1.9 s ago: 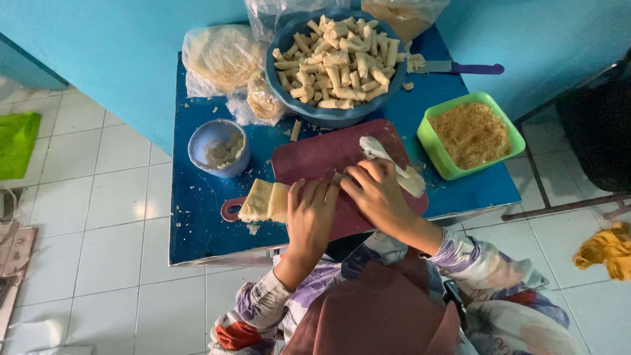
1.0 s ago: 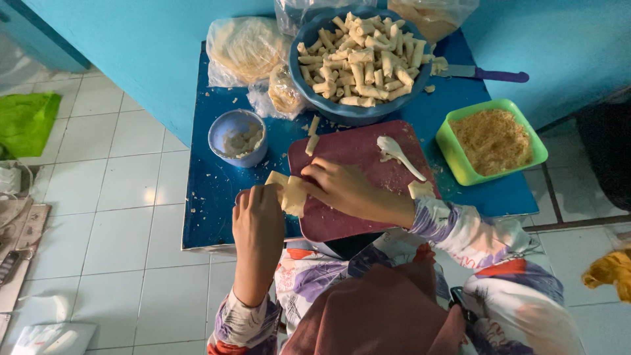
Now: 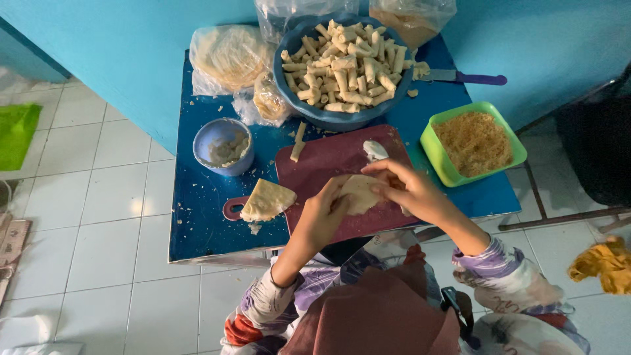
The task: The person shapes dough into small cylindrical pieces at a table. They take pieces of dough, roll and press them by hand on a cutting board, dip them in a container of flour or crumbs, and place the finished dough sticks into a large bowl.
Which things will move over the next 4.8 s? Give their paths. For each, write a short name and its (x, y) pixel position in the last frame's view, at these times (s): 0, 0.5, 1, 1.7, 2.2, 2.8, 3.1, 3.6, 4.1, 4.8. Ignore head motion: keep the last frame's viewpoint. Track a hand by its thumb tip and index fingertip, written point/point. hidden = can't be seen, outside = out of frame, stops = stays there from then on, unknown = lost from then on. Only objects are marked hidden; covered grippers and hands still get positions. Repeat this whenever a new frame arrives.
white plastic spoon: (377, 152) (380, 155) (365, 179) (364, 182) (383, 149) (391, 153) stops
dough wrapper roll: (359, 193) (367, 193) (360, 201) (358, 203) (353, 202) (353, 202) (353, 202) (353, 202) (345, 200) (353, 200)
left hand: (352, 199)/(352, 178) (355, 213)/(360, 198) (341, 224)/(347, 206) (339, 226)/(346, 206) (333, 224)/(339, 206) (332, 222)/(335, 210) (336, 211)/(328, 196) (333, 213)/(317, 211) (339, 214)/(327, 212) (347, 210)/(336, 197)
right hand: (372, 189)/(362, 170) (388, 167)/(388, 147) (386, 187)/(355, 181) (376, 194)/(349, 182) (400, 158)/(395, 148) (459, 162)/(451, 146) (455, 160)/(454, 151) (446, 151)/(449, 151) (352, 212)/(347, 200) (366, 200)/(373, 193)

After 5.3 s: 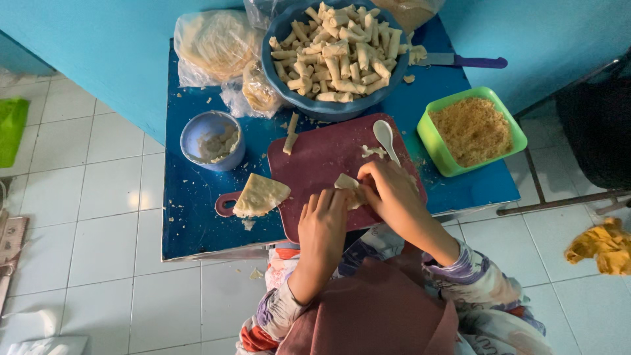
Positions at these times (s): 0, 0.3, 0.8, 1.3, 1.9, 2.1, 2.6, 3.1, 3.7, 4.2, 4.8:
dough wrapper roll: (349, 191) (347, 191) (345, 193) (343, 188) (343, 186) (344, 185) (345, 186) (343, 181) (332, 167) (307, 141) (307, 141)
dough wrapper roll: hidden hidden hidden hidden hidden hidden hidden hidden hidden (271, 186) (222, 181)
left hand: (343, 204)/(345, 193) (343, 202)/(336, 191) (344, 214)/(335, 197) (339, 204)/(335, 196) (335, 205)/(340, 195) (341, 200)/(338, 191) (336, 192)/(339, 172) (333, 198)/(336, 181) (283, 198)/(279, 165) (276, 196)/(272, 194) (198, 176)/(196, 173)
right hand: (361, 188)/(363, 176) (356, 187)/(352, 173) (353, 198)/(351, 189) (350, 199)/(347, 192) (353, 205)/(349, 193) (353, 201)/(349, 190) (355, 194)/(349, 181) (356, 191)/(348, 175) (343, 171)/(337, 160) (308, 198)/(297, 186) (299, 208)/(280, 197)

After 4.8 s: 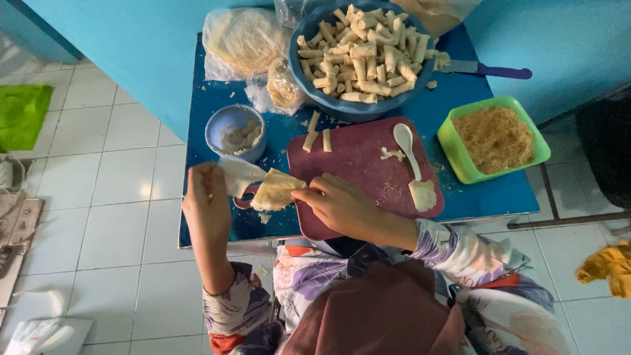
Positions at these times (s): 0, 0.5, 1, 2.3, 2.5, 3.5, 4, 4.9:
white plastic spoon: (407, 146) (404, 140) (394, 150) (384, 164) (366, 177) (363, 178) (369, 168) (397, 153)
dough wrapper roll: (239, 175) (354, 176) (360, 186) stops
left hand: (216, 168)/(215, 165) (364, 183)/(358, 182) (357, 212)/(366, 196) (351, 216)/(359, 198) stops
right hand: (311, 206)/(294, 194) (404, 170)/(401, 151) (411, 166)/(401, 158) (404, 169)/(394, 163) (392, 187)/(371, 177) (390, 191)/(362, 179) (393, 182)/(368, 169) (417, 180)/(409, 164)

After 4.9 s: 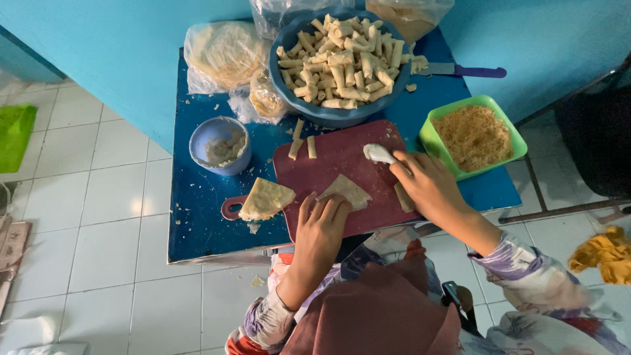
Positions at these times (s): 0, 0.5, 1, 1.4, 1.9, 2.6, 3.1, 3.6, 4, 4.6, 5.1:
left hand: (339, 219)/(348, 204) (323, 206)/(314, 197) (325, 203)/(317, 197) (325, 205)/(316, 206) (328, 207)/(316, 205) (327, 203)/(321, 204) (340, 204)/(338, 200) (339, 205)/(333, 196) (342, 212)/(336, 198) (338, 208)/(336, 201) (335, 207)/(338, 198)
right hand: (404, 181)/(396, 166) (459, 142)/(471, 138) (464, 143)/(462, 144) (456, 138)/(460, 143) (340, 206)/(342, 199) (366, 195)/(365, 188) (362, 200)/(367, 194) (360, 203)/(355, 195) (353, 210)/(346, 198) (353, 206)/(350, 200) (356, 204)/(352, 194)

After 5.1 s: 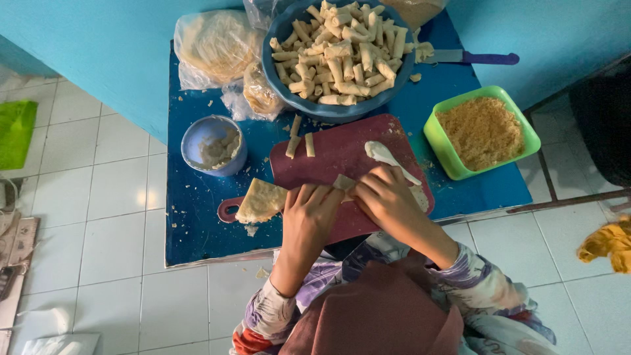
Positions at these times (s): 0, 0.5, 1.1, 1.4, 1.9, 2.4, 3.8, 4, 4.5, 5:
white plastic spoon: (385, 157) (385, 157) (385, 157) (385, 157) (385, 157) (385, 157) (383, 153) (381, 154) (351, 170) (358, 157)
dough wrapper roll: (344, 187) (342, 184) (342, 185) (342, 182) (335, 176) (326, 179) (298, 114) stops
left hand: (336, 204)/(339, 195) (341, 196)/(337, 192) (340, 198)/(338, 180) (333, 197)/(337, 179) (320, 197)/(322, 164) (287, 209)/(274, 196) (353, 185)/(347, 186) (358, 198)/(356, 190) (357, 211)/(357, 190) (358, 210)/(356, 193)
right hand: (359, 201)/(353, 190) (357, 199)/(350, 184) (357, 201)/(349, 186) (356, 190)/(347, 176) (352, 187)/(339, 164) (338, 186)/(329, 175) (393, 163)/(392, 147) (389, 164)/(390, 146) (378, 179)/(356, 167) (375, 169)/(356, 154)

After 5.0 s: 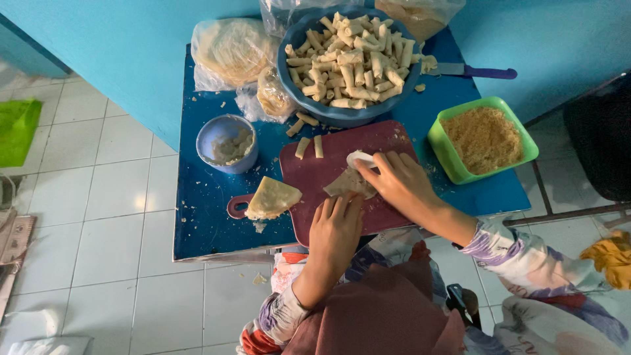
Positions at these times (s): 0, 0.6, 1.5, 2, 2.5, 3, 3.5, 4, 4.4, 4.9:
white plastic spoon: (364, 161) (382, 157) stops
left hand: (361, 213)/(360, 197) (330, 196)/(324, 185) (332, 199)/(323, 199) (334, 203)/(317, 199) (345, 207)/(323, 198) (342, 204)/(323, 198) (341, 202)/(332, 192) (345, 203)/(342, 196) (342, 204)/(341, 197) (341, 209)/(341, 201)
right hand: (378, 174)/(360, 159) (395, 180)/(391, 171) (473, 156)/(470, 154) (421, 156)/(427, 157) (350, 202)/(345, 192) (357, 190)/(359, 185) (366, 190)/(372, 182) (358, 196)/(354, 186) (353, 213)/(350, 198) (353, 216)/(350, 196)

